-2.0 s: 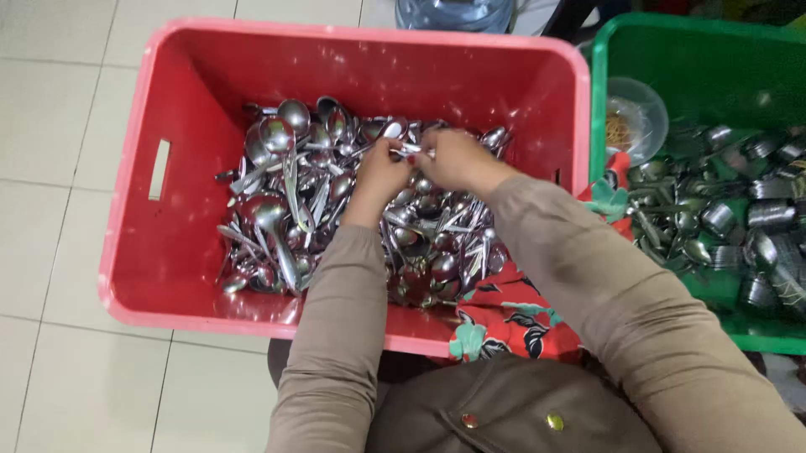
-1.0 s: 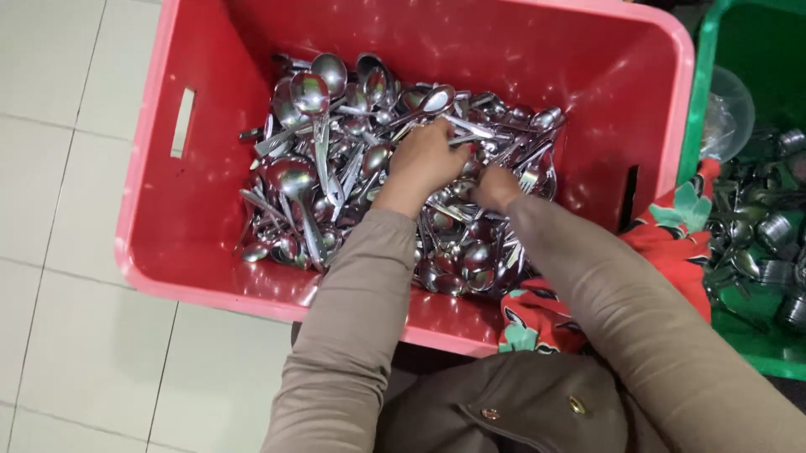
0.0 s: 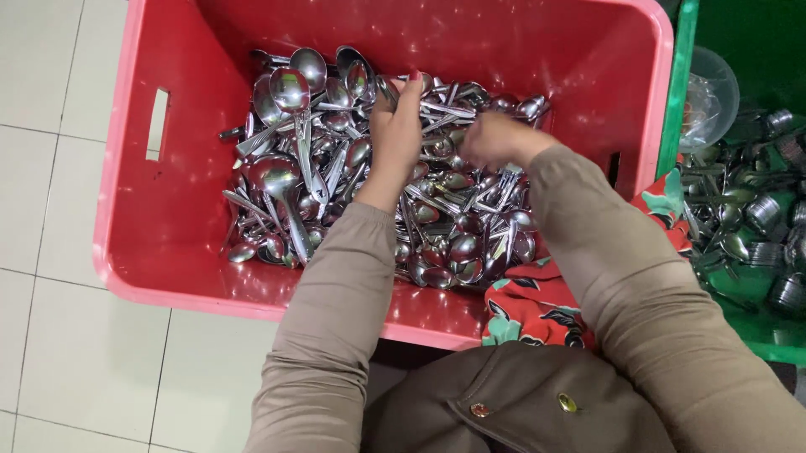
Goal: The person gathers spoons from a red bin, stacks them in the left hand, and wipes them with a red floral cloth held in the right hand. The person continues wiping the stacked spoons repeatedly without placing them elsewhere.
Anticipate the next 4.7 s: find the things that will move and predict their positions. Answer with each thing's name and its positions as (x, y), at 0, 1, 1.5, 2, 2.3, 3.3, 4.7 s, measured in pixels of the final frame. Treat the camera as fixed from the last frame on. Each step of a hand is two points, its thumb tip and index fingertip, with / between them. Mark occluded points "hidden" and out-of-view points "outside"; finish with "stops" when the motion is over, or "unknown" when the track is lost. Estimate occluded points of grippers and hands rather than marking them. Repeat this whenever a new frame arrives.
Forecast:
stack of metal spoons: (393, 101) (406, 112) (422, 98) (394, 94) (394, 95) (396, 99) (407, 104)
left hand: (416, 76)/(414, 106) (429, 91)/(431, 122) (452, 88)/(442, 106) (424, 85)/(418, 90) (428, 92)/(416, 98) (432, 95)/(420, 100) (431, 91)/(392, 102)
right hand: (463, 153)/(465, 162) (454, 189)/(455, 184) (462, 118)/(445, 81) (472, 159)/(468, 152) (484, 172)/(482, 171) (448, 178)/(450, 160) (448, 93)/(448, 93)

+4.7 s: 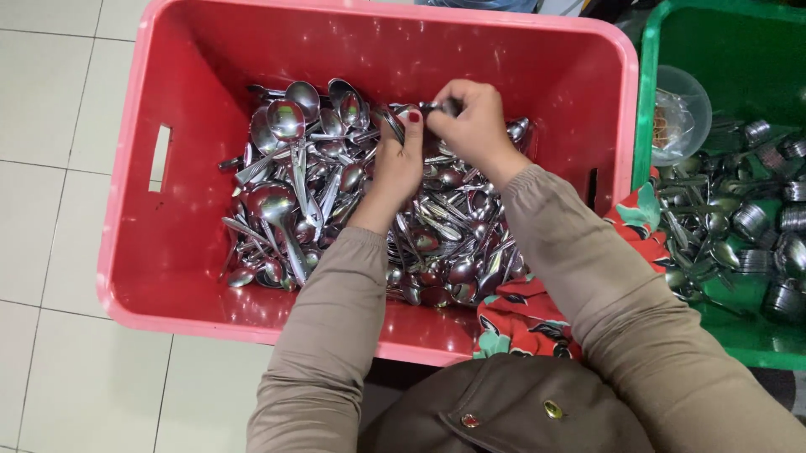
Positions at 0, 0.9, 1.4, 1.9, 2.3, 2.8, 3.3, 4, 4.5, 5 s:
stack of metal spoons: (394, 125) (416, 127) (382, 120) (381, 119) (387, 115) (389, 115) (388, 117) (390, 117) (382, 119) (383, 117)
left hand: (415, 112)/(381, 123) (444, 124)/(437, 142) (384, 94)/(412, 120) (384, 94)/(411, 120) (390, 93)/(413, 122) (392, 94)/(416, 124) (393, 94)/(414, 124) (395, 93)/(415, 124) (393, 97)/(407, 128) (416, 105)/(391, 122)
right hand: (433, 113)/(433, 114) (475, 70)/(425, 77) (422, 222)/(410, 215) (464, 200)/(457, 185) (442, 222)/(433, 207) (445, 217)/(422, 198) (427, 219)/(434, 196) (431, 251)/(449, 236) (443, 230)/(449, 223) (446, 205)/(450, 198)

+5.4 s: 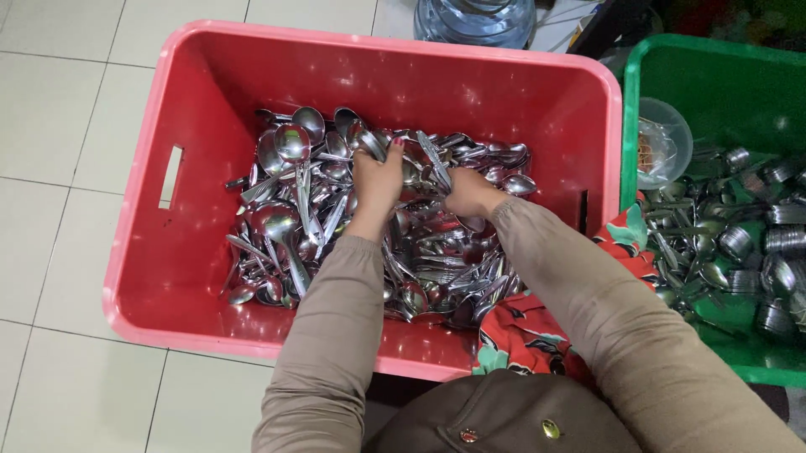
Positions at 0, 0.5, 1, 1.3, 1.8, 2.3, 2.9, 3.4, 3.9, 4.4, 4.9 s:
stack of metal spoons: (371, 145) (366, 150) (369, 146) (378, 154) (379, 156) (401, 179) (427, 192) (444, 224) (441, 198) (418, 193) (416, 185)
metal spoon: (443, 180) (481, 151) (466, 150) (431, 173) (413, 195) (447, 162) (501, 126) (518, 124) (447, 200) (434, 181) hidden
left hand: (408, 143)/(383, 153) (394, 136)/(373, 160) (397, 132)/(384, 146) (416, 134)/(374, 149) (407, 137)/(363, 155) (375, 123)/(385, 149) (412, 133)/(432, 158) (458, 156)/(464, 178) (426, 144)/(442, 153) (428, 137)/(427, 172) (390, 131)/(406, 153)
right hand: (446, 211)/(444, 197) (453, 192)/(456, 174) (447, 187)/(443, 164) (436, 198)/(433, 180) (419, 210)/(420, 191) (426, 192)/(432, 184) (458, 131)/(476, 138) (479, 106)/(495, 117) (419, 170)/(424, 162) (415, 205)/(426, 185) (442, 169)/(435, 147)

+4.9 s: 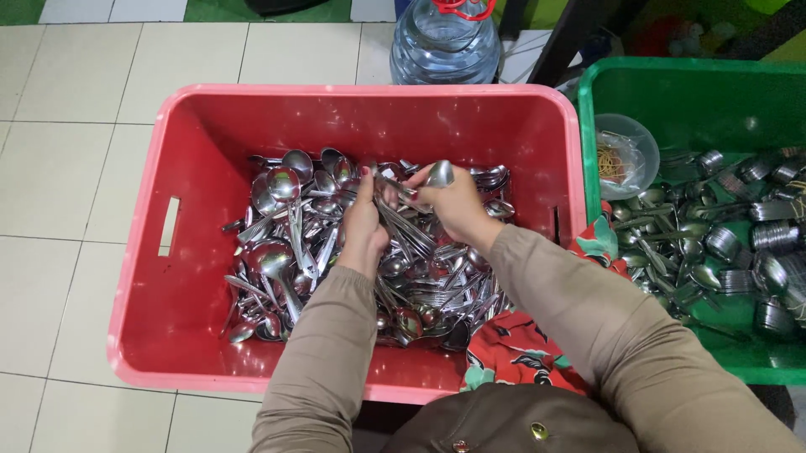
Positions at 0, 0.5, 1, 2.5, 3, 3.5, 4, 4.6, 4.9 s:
stack of metal spoons: (393, 216) (392, 214) (419, 207) (425, 189) (423, 195) (424, 200) (429, 193) (436, 226) (429, 199)
left hand: (362, 169)/(380, 188) (386, 176)/(385, 181) (450, 199)/(438, 185) (444, 226)/(445, 216) (446, 230)/(448, 212) (450, 230)/(451, 206) (447, 230)/(452, 209) (448, 251)/(455, 226) (448, 227)/(451, 229)
right hand: (414, 198)/(406, 180) (420, 186)/(414, 185) (444, 152)/(433, 169) (411, 195)/(418, 151) (401, 207)/(400, 169) (399, 218)/(400, 174) (417, 188)/(413, 166) (413, 205)/(404, 168) (420, 200)/(408, 159)

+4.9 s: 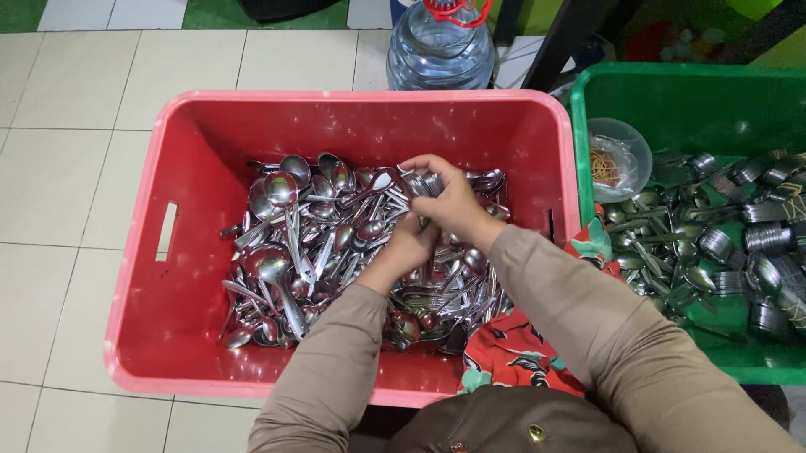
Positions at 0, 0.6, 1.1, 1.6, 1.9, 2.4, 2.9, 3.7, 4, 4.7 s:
stack of metal spoons: (426, 201) (430, 192) (421, 186) (458, 204) (449, 157) (487, 182) (471, 195) (493, 211) (460, 201) (500, 224)
red floral cloth: (519, 345) (519, 345) (519, 345) (519, 345) (519, 345) (542, 308) (556, 311) (559, 315) (551, 306) (554, 315)
left hand: (445, 229)/(448, 231) (445, 233)/(452, 219) (439, 218)/(446, 219) (481, 208)/(482, 212) (500, 169)/(485, 168) (531, 200)/(517, 185) (504, 208)/(501, 201) (520, 243)/(507, 242) (488, 232)/(484, 237) (532, 250)/(516, 251)
right hand: (417, 203)/(404, 162) (414, 193)/(410, 167) (405, 197)/(405, 155) (455, 244)/(447, 160) (558, 180)/(560, 146) (544, 199)/(537, 194) (529, 223)/(529, 184) (570, 220)/(569, 164) (606, 195)/(627, 224) (610, 197)/(604, 172)

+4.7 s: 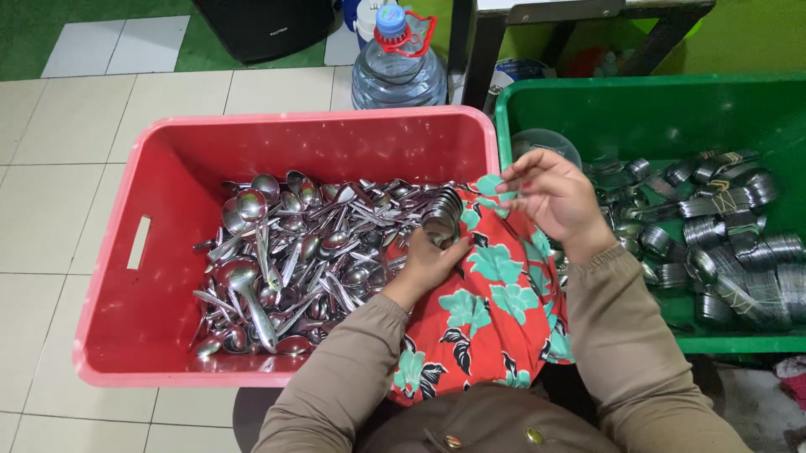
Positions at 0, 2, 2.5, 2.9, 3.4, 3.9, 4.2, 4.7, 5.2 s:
stack of metal spoons: (441, 220) (417, 213) (438, 214) (471, 237) (414, 196) (428, 203) (445, 199) (444, 203) (412, 198)
red floral cloth: (485, 296) (502, 265) (502, 270) (506, 280) (500, 281) (482, 290) (483, 294) (487, 277) (487, 270)
left hand: (469, 241)/(457, 245) (460, 214)/(452, 215) (481, 231)/(475, 221) (496, 271)/(470, 269) (449, 210)/(444, 211) (454, 219)/(448, 216) (465, 230)/(452, 216) (465, 225)/(450, 217) (443, 216)/(433, 214)
right hand: (525, 188)/(517, 167) (590, 157)/(545, 171) (546, 183)/(554, 165) (606, 169)/(580, 166) (564, 158)/(532, 163) (497, 170)/(463, 177) (472, 185)/(461, 181) (515, 153)/(485, 137) (531, 147)/(502, 125)

